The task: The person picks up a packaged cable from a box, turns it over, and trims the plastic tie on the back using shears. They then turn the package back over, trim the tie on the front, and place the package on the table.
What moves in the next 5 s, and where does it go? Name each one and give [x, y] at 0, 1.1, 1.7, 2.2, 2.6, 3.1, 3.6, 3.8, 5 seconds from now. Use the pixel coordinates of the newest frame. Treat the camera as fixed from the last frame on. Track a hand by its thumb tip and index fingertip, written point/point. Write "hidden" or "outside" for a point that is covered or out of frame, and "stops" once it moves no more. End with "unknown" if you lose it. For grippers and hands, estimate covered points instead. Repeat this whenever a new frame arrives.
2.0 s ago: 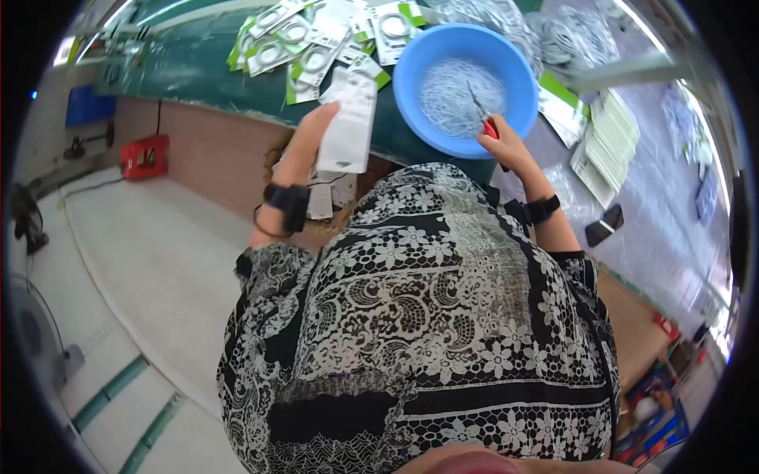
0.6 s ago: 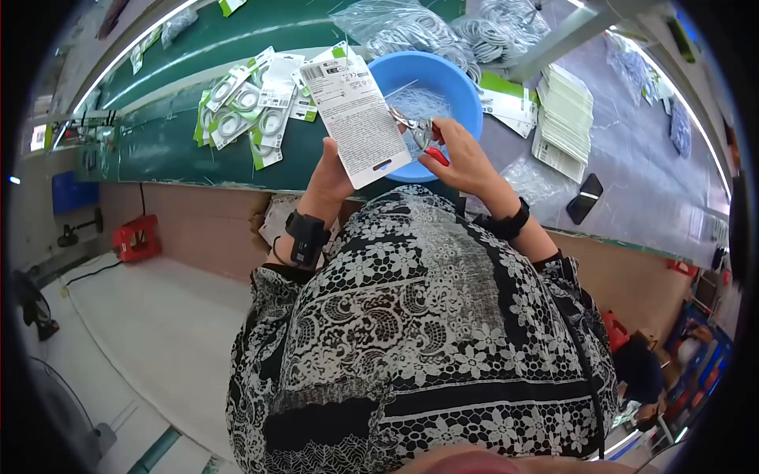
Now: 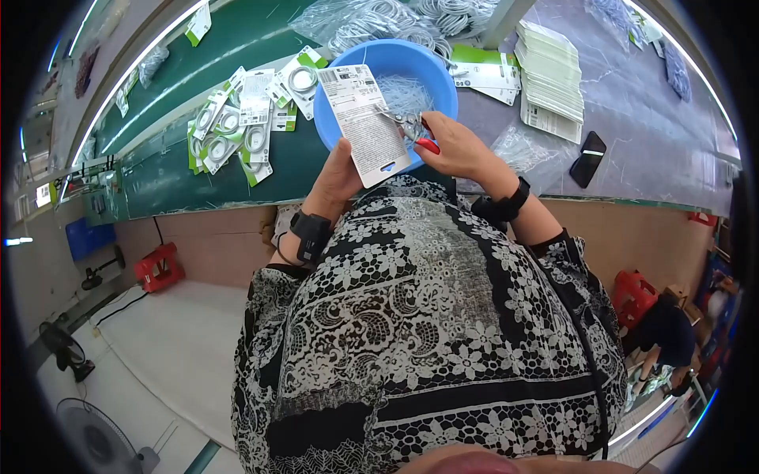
red-handled shears: [413, 128] [403, 127] [402, 125] [404, 125] [403, 127] [411, 138] [401, 146] [400, 151] [400, 121]
cable on green-and-white card: [364, 123] [378, 140] [378, 139] [375, 141] [377, 143] [382, 143] [382, 139] [375, 142] [364, 114]
left hand: [341, 136]/[382, 116] [350, 148]/[387, 139] [349, 148]/[387, 139] [349, 150]/[386, 141] [349, 150]/[386, 140] [354, 139]/[395, 139] [353, 140]/[390, 134] [358, 146]/[387, 132] [362, 148]/[353, 125]
right hand: [419, 147]/[424, 120] [406, 147]/[413, 125] [407, 145]/[416, 114] [408, 146]/[418, 112] [406, 148]/[415, 115] [414, 157]/[428, 142] [407, 165]/[412, 137] [403, 169]/[410, 145] [404, 143]/[418, 116]

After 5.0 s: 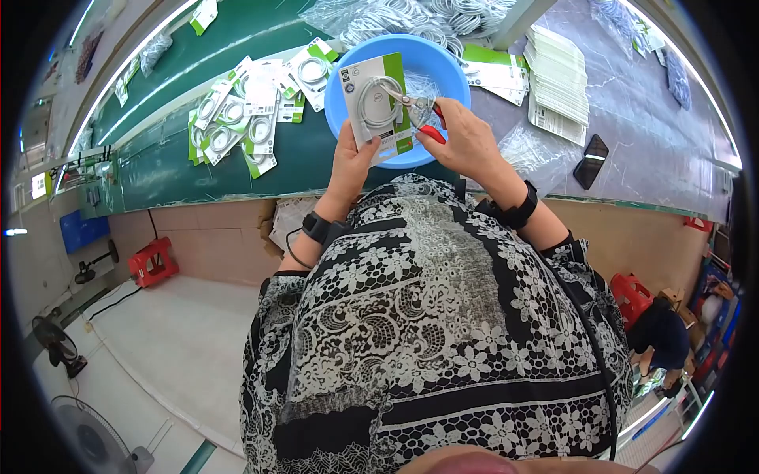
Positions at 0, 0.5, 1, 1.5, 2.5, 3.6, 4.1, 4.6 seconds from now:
red-handled shears: [420, 113] [418, 113] [430, 98] [404, 89] [414, 110] [407, 124] [424, 125] [425, 133]
cable on green-and-white card: [377, 107] [377, 108] [380, 114] [380, 132] [306, 64] stops
cable on green-and-white card: hidden hidden hidden hidden [284, 97] [317, 115] [366, 120] [376, 129]
left hand: [378, 139]/[370, 116] [377, 142]/[368, 117] [364, 147]/[361, 121] [358, 161]/[363, 137] [304, 107]/[300, 114] [331, 115]/[360, 121] [381, 125]/[406, 140] [382, 138]/[406, 154]
right hand: [423, 135]/[438, 109] [424, 134]/[434, 104] [413, 120]/[418, 98] [391, 107]/[395, 86] [408, 132]/[417, 119] [423, 143]/[423, 106] [440, 141]/[439, 112] [437, 147]/[444, 130]

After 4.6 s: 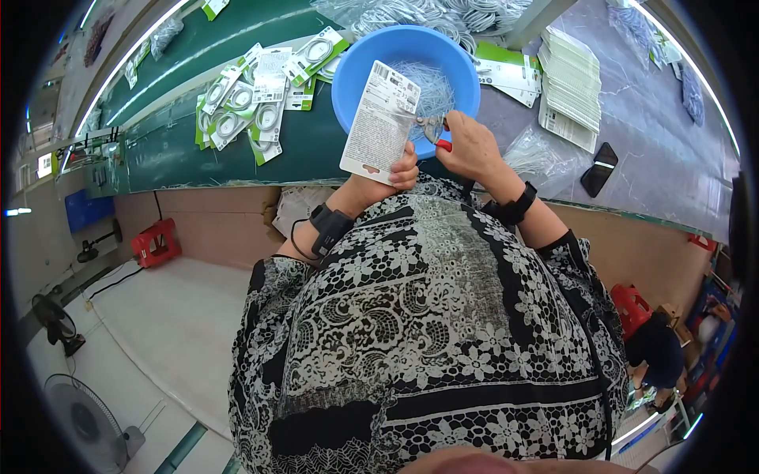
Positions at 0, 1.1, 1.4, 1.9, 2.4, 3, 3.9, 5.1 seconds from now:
red-handled shears: [432, 129] [415, 123] [414, 124] [441, 115] [411, 110] [408, 112] [413, 81] [434, 110]
cable on green-and-white card: [381, 123] [387, 125] [388, 125] [363, 112] [368, 113] [361, 105] [352, 132] [317, 53]
left hand: [387, 132]/[410, 150] [390, 135]/[409, 156] [390, 136]/[410, 159] [352, 128]/[345, 119] [359, 140]/[350, 131] [354, 143]/[346, 135] [335, 164]/[334, 156] [273, 100]/[244, 93]
right hand: [443, 144]/[450, 127] [429, 137]/[434, 117] [425, 137]/[434, 120] [443, 135]/[456, 120] [426, 127]/[435, 106] [424, 131]/[434, 110] [397, 104]/[411, 95] [422, 102]/[426, 101]

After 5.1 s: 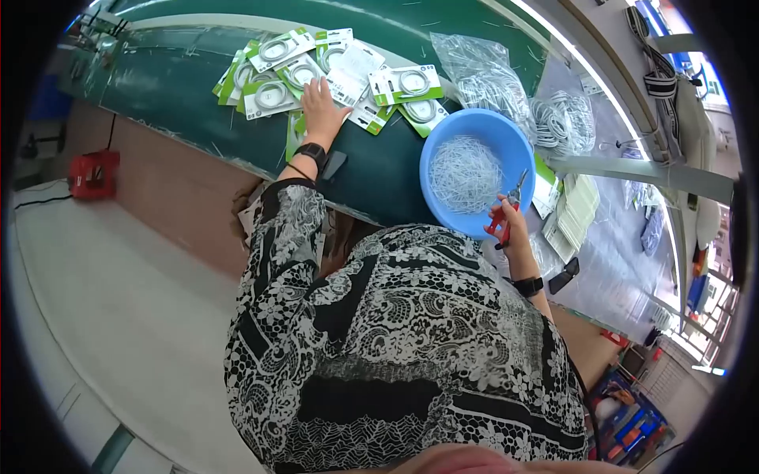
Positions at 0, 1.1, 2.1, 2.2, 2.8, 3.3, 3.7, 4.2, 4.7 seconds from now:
red-handled shears: [508, 210] [495, 200] [501, 229] [499, 229] [498, 225] [496, 221] [491, 230] [486, 225] [506, 206]
cable on green-and-white card: [350, 73] [487, 149] [508, 199] [504, 201] [493, 204] [494, 213] [493, 212] [489, 214] [501, 204]
left hand: [348, 103]/[326, 78] [471, 183]/[467, 169] [492, 226]/[490, 213] [489, 226]/[488, 213] [474, 229]/[471, 221] [477, 237]/[476, 226] [474, 236]/[472, 227] [472, 239]/[472, 230] [475, 238]/[476, 237]
right hand: [506, 201]/[499, 196] [492, 217]/[512, 194] [500, 241]/[514, 226] [499, 243]/[510, 230] [500, 239]/[509, 231] [500, 235]/[509, 225] [494, 242]/[504, 230] [488, 239]/[497, 230] [491, 212]/[493, 205]

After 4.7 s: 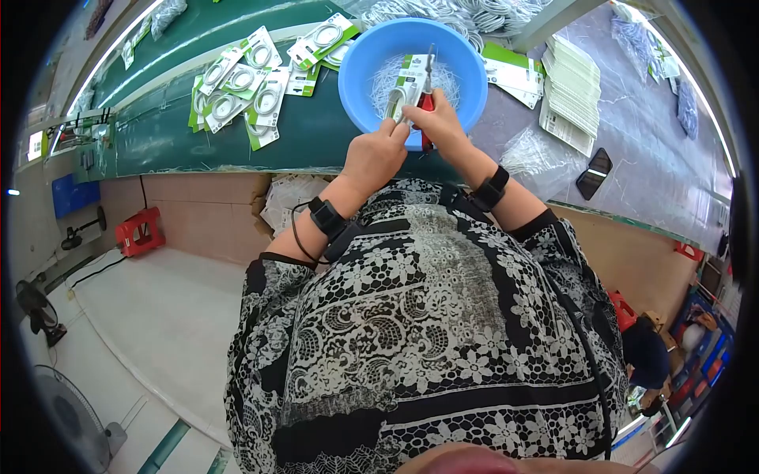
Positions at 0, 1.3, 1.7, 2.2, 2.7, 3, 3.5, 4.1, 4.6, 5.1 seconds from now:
red-handled shears: [427, 95] [428, 125] [408, 105] [412, 109] [376, 91] [364, 101] [374, 98] [426, 98] [424, 101] [427, 113]
cable on green-and-white card: [406, 92] [357, 84] [340, 88] [332, 87] [340, 89] [333, 103] [283, 151] [316, 39] stops
cable on green-and-white card: [268, 98] [268, 98] [268, 98] [268, 98] [268, 98] [268, 98] [268, 98] [272, 98] [283, 111] [350, 89]
left hand: [401, 142]/[397, 139] [367, 114]/[358, 93] [345, 106]/[337, 89] [344, 107]/[329, 91] [349, 104]/[340, 88] [345, 117]/[338, 101] [284, 164]/[280, 152] [272, 115]/[244, 105] [256, 115]/[280, 109] [306, 96]/[365, 76]
right hand: [405, 107]/[417, 101] [440, 141]/[449, 117] [407, 120]/[422, 96] [429, 124]/[431, 98] [387, 106]/[389, 84] [372, 119]/[373, 94] [370, 110]/[372, 96] [420, 114]/[433, 102] [412, 118]/[423, 99] [432, 128]/[439, 98]

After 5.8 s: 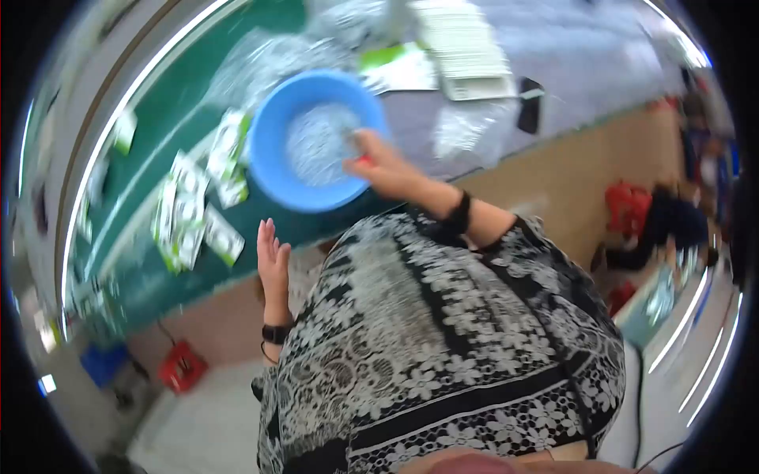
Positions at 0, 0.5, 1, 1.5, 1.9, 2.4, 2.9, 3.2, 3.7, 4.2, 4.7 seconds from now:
red-handled shears: [358, 150] [350, 214] [349, 203] [377, 179] [403, 152] [427, 150] [422, 138] [420, 137] [410, 147] [429, 193] [431, 211]
left hand: [286, 240]/[260, 224] [372, 186]/[380, 180] [365, 175]/[372, 177] [394, 156]/[397, 158] [404, 161]/[405, 154] [203, 182]/[181, 181] [232, 194]/[207, 198] [213, 201]/[199, 215] [246, 166]/[230, 170] [270, 158]/[257, 155] [274, 169]/[265, 166]
right hand: [342, 167]/[346, 139] [479, 99]/[489, 84] [523, 108]/[550, 99] [525, 107]/[552, 103] [438, 178]/[437, 114] [423, 166]/[416, 139] [413, 151]/[410, 136] [411, 152]/[406, 130] [408, 160]/[401, 134] [424, 203]/[422, 178] [424, 219]/[422, 193]

